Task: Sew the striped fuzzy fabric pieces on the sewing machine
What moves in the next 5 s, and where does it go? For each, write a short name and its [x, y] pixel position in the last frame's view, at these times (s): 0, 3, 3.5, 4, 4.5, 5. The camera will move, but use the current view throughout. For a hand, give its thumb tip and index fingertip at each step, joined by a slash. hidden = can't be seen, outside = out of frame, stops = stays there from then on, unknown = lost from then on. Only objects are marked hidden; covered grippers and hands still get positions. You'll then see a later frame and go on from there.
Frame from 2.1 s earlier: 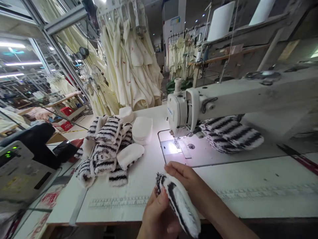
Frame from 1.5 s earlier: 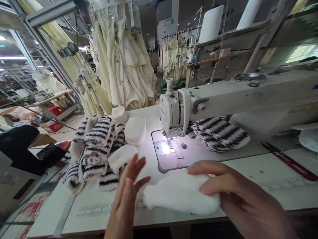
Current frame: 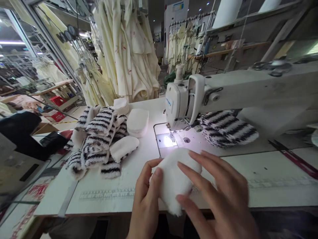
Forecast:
striped fuzzy piece with white backing: [176, 178] [96, 117] stops
black-and-white striped fuzzy piece: [232, 127] [244, 117] [177, 177] [171, 173] [171, 160] [170, 161]
right hand: [184, 188]/[180, 167] [254, 127]/[249, 129] [189, 172]/[180, 154] [184, 171]/[172, 153] [183, 164]/[175, 150] [182, 162]/[175, 148]

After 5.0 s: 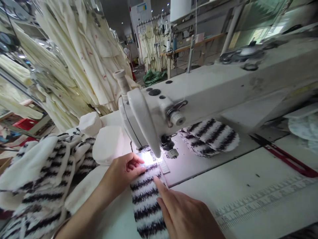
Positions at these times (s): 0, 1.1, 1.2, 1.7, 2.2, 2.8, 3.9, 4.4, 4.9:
black-and-white striped fuzzy piece: [149, 201] [154, 188] [152, 190] [150, 186] [147, 181] [146, 169] [142, 169] [147, 173] [148, 173]
left hand: [144, 165]/[143, 164] [145, 179]/[152, 164] [142, 182]/[150, 170] [140, 195]/[141, 199] [149, 205]/[159, 201] [143, 181]/[152, 180] [141, 171]/[151, 168] [143, 175]/[147, 173] [142, 185]/[149, 179]
right hand: [165, 198]/[153, 178] [174, 183]/[153, 169] [175, 181]/[152, 171] [171, 177]/[161, 187] [184, 229]/[159, 204] [172, 201]/[152, 184] [166, 189]/[148, 169] [171, 189]/[151, 171] [180, 179]/[153, 171]

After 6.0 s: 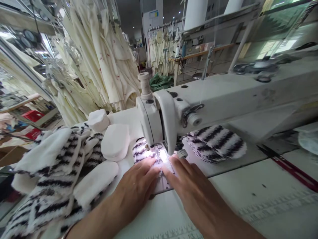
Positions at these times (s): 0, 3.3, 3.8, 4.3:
black-and-white striped fuzzy piece: [147, 157] [79, 219] [45, 147] [30, 148]
left hand: [154, 179]/[162, 169] [2, 229]/[28, 219] [37, 134]/[45, 130] [106, 143]/[107, 148]

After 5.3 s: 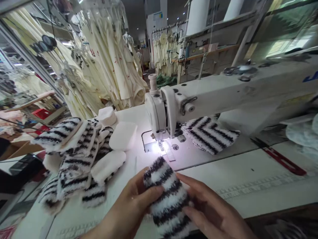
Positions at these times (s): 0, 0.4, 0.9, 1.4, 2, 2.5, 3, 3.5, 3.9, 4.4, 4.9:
black-and-white striped fuzzy piece: [167, 198] [149, 175] [155, 182] [157, 179] [162, 162] [161, 162] [158, 164] [159, 160] [160, 154] [155, 146] [151, 145]
left hand: [163, 181]/[163, 175] [147, 164]/[148, 159] [148, 163]/[145, 167] [146, 159]/[143, 158] [155, 167]/[164, 155] [155, 166]/[164, 154] [151, 174]/[153, 178] [159, 175]/[166, 172] [158, 170]/[165, 169] [152, 155]/[160, 154] [152, 155]/[159, 150]
right hand: [182, 194]/[172, 175] [161, 183]/[155, 177] [170, 189]/[157, 174] [172, 185]/[161, 171] [177, 166]/[162, 156] [178, 167]/[161, 156] [175, 162]/[167, 169] [190, 192]/[168, 176] [180, 187]/[165, 174] [175, 166]/[159, 157] [180, 158]/[162, 152]

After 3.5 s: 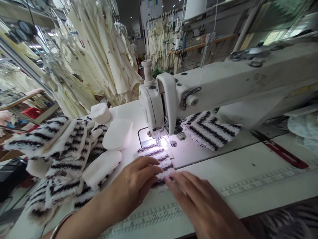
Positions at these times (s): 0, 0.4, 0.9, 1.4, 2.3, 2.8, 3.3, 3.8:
black-and-white striped fuzzy piece: [157, 163] [157, 156] [151, 149] [147, 147] [155, 154] [156, 155] [154, 153] [151, 147]
left hand: [157, 177]/[165, 174] [156, 172]/[163, 170] [149, 155]/[157, 154] [149, 155]/[157, 149] [153, 157]/[156, 152] [156, 165]/[160, 159] [155, 172]/[164, 165] [157, 168]/[165, 160]
right hand: [191, 195]/[167, 178] [180, 189]/[163, 175] [174, 166]/[157, 157] [179, 156]/[160, 151] [177, 167]/[160, 157] [181, 157]/[163, 155] [196, 181]/[168, 163] [182, 168]/[166, 162]

